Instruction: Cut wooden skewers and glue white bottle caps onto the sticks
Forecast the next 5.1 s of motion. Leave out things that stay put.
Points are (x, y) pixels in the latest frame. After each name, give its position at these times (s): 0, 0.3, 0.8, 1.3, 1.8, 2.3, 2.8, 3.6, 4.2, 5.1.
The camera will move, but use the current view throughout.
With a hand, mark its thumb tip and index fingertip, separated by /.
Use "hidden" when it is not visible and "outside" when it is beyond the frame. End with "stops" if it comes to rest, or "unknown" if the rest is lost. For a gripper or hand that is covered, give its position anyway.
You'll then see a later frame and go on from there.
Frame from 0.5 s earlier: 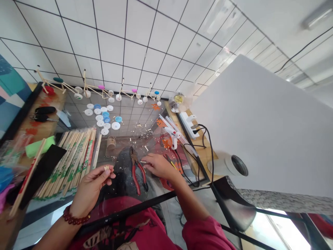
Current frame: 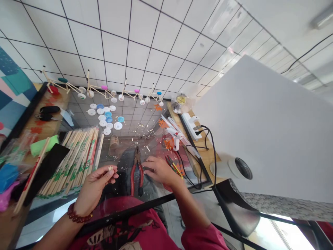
bunch of short wooden stick pieces: (110, 169) (110, 169) (110, 169) (112, 170) (118, 162) (124, 155) (121, 155) (116, 158) stops
short wooden stick piece: hidden (143, 170) (144, 168) (146, 148) (137, 151) (125, 154) (122, 155) (118, 167) stops
clear plastic skewer wrapper: (99, 153) (99, 153) (99, 153) (99, 153) (99, 153) (99, 153) (99, 153) (99, 153) (99, 153) (131, 159)
left hand: (115, 171)/(115, 168) (116, 171)/(115, 167) (114, 171)/(115, 168) (117, 171)/(117, 168) (127, 157)/(125, 156) (123, 157)/(123, 154) (121, 157)/(121, 156) (97, 152)/(94, 155) (86, 151)/(84, 155) (103, 155)/(101, 159)
right hand: (145, 171)/(140, 167) (144, 173)/(140, 170) (148, 167)/(147, 168) (148, 148)/(146, 147) (123, 154)/(120, 156) (127, 150)/(127, 153) (130, 147)/(127, 146) (136, 144)/(133, 145) (134, 146)/(131, 146) (136, 140)/(134, 140)

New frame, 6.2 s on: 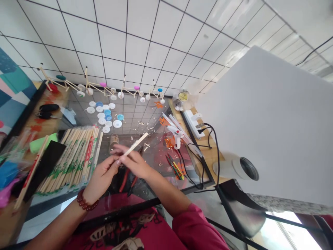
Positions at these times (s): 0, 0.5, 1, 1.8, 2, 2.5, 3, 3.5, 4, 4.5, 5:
short wooden stick piece: (116, 166) (116, 166) (116, 166) (116, 166) (116, 166) (119, 160) (122, 154) (125, 147) (126, 151) (128, 152) (121, 175)
wooden skewer: (134, 146) (152, 140) (132, 153) (97, 150) (98, 156) (100, 161) (115, 165) (117, 162) (119, 162) (122, 159) (116, 148)
wooden skewer: (135, 147) (151, 142) (132, 156) (117, 175) (115, 188) (109, 189) stops
left hand: (120, 161)/(122, 161) (45, 171)/(51, 168) (42, 182)/(36, 166) (102, 150)/(104, 146) (105, 151)/(106, 153) (110, 150)/(111, 150) (126, 153)/(126, 158) (125, 151)/(126, 157) (128, 155)/(128, 161) (126, 158)/(127, 156) (124, 164)/(125, 165)
right hand: (124, 154)/(113, 146) (173, 128)/(166, 133) (146, 135)/(139, 139) (121, 153)/(123, 142) (119, 162)/(118, 155) (120, 155)/(120, 157) (125, 145)/(125, 148) (126, 144)/(126, 147) (127, 145)/(125, 147) (133, 144)/(131, 148) (123, 181)/(119, 176)

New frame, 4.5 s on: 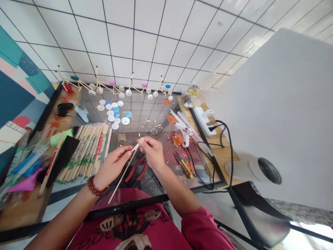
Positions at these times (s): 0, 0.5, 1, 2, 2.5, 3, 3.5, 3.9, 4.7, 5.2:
red-handled pliers: (137, 168) (137, 168) (137, 168) (137, 168) (140, 160) (130, 153) (129, 149) (128, 153) stops
short wooden stick piece: (135, 148) (129, 169) (129, 157) (123, 156) hidden hidden hidden (128, 165) (128, 165) (125, 162)
wooden skewer: (130, 154) (124, 144) (122, 138) (114, 135) (116, 131) (142, 141) (142, 142) (137, 140) (135, 140) (131, 137)
left hand: (134, 153)/(135, 152) (131, 159)/(133, 160) (132, 151)/(132, 150) (128, 151)/(127, 148) (128, 150)/(128, 147) (137, 162)/(135, 147) (138, 166)/(138, 163) (137, 162)/(135, 161) (137, 162)/(133, 162) (134, 158)/(130, 157)
right hand: (140, 141)/(139, 144) (131, 175)/(127, 171) (129, 163)/(129, 147) (141, 175)/(153, 168) (154, 171)/(155, 170) (137, 161)/(137, 159) (134, 159)/(136, 161) (136, 159)/(136, 156) (133, 157)/(135, 159) (138, 158)/(138, 159)

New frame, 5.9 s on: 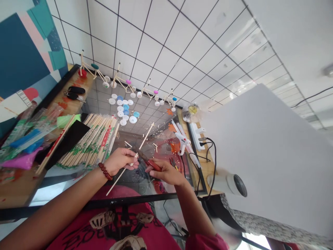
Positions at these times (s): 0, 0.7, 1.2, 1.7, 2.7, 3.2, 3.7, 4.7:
red-handled pliers: (149, 161) (146, 160) (146, 161) (142, 159) (144, 160) (145, 157) (140, 153) (144, 141)
short wooden stick piece: (134, 159) hidden hidden hidden hidden hidden hidden (128, 140)
wooden skewer: (145, 139) (148, 140) (150, 138) (146, 138) (147, 139) (148, 136) (141, 128) hidden
left hand: (142, 161)/(138, 158) (138, 160)/(138, 159) (137, 160)/(138, 159) (137, 160)/(136, 158) (136, 161)/(136, 165) (141, 153)/(133, 161) (130, 143)/(127, 152) (135, 144)/(133, 140)
right hand: (149, 173)/(146, 174) (150, 171)/(152, 169) (149, 171)/(145, 163) (151, 172)/(149, 165) (149, 168)/(149, 165) (149, 165)/(148, 163) (141, 158)/(140, 153) (139, 149)/(149, 144)

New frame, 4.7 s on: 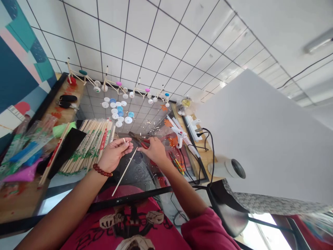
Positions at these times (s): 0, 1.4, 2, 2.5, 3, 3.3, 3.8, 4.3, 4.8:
red-handled pliers: (140, 140) (155, 156) (155, 156) (155, 156) (155, 156) (155, 156) (155, 156) (155, 156) hidden
bunch of short wooden stick pieces: hidden hidden hidden (125, 148) (130, 140) (128, 143) (124, 148) (128, 150) (132, 149)
short wooden stick piece: (125, 141) (125, 145) (127, 184) (111, 141) (114, 142) hidden hidden hidden hidden
left hand: (132, 144)/(130, 140) (126, 140)/(129, 138) (128, 187)/(126, 192) (109, 130)/(111, 130) (115, 134)/(118, 132) (128, 141)/(132, 138) (125, 141)/(128, 139) (135, 148)/(136, 141) (136, 150)/(134, 152)

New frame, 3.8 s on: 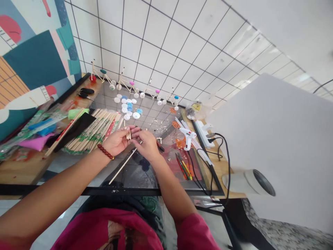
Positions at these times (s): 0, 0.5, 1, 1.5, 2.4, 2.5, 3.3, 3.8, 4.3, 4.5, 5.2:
bunch of short wooden stick pieces: (129, 135) (132, 137) (136, 137) (134, 141) (134, 142) (134, 142) (135, 141) (134, 138) stops
left hand: (130, 129)/(134, 127) (139, 136)/(141, 130) (140, 139)/(137, 140) (140, 141)/(144, 136) (139, 142)/(140, 141) (140, 142)/(140, 142) (140, 141)/(140, 141) (138, 138)/(138, 137) (138, 138)/(139, 136) (138, 138)/(139, 136) (137, 136)/(138, 132)
right hand: (131, 139)/(133, 139) (127, 146)/(130, 129) (130, 147)/(132, 132) (130, 149)/(128, 135) (130, 151)/(128, 134) (130, 151)/(128, 134) (130, 149)/(129, 135) (130, 149)/(132, 128) (133, 145)/(132, 130) (133, 145)/(132, 129) (132, 147)/(136, 124)

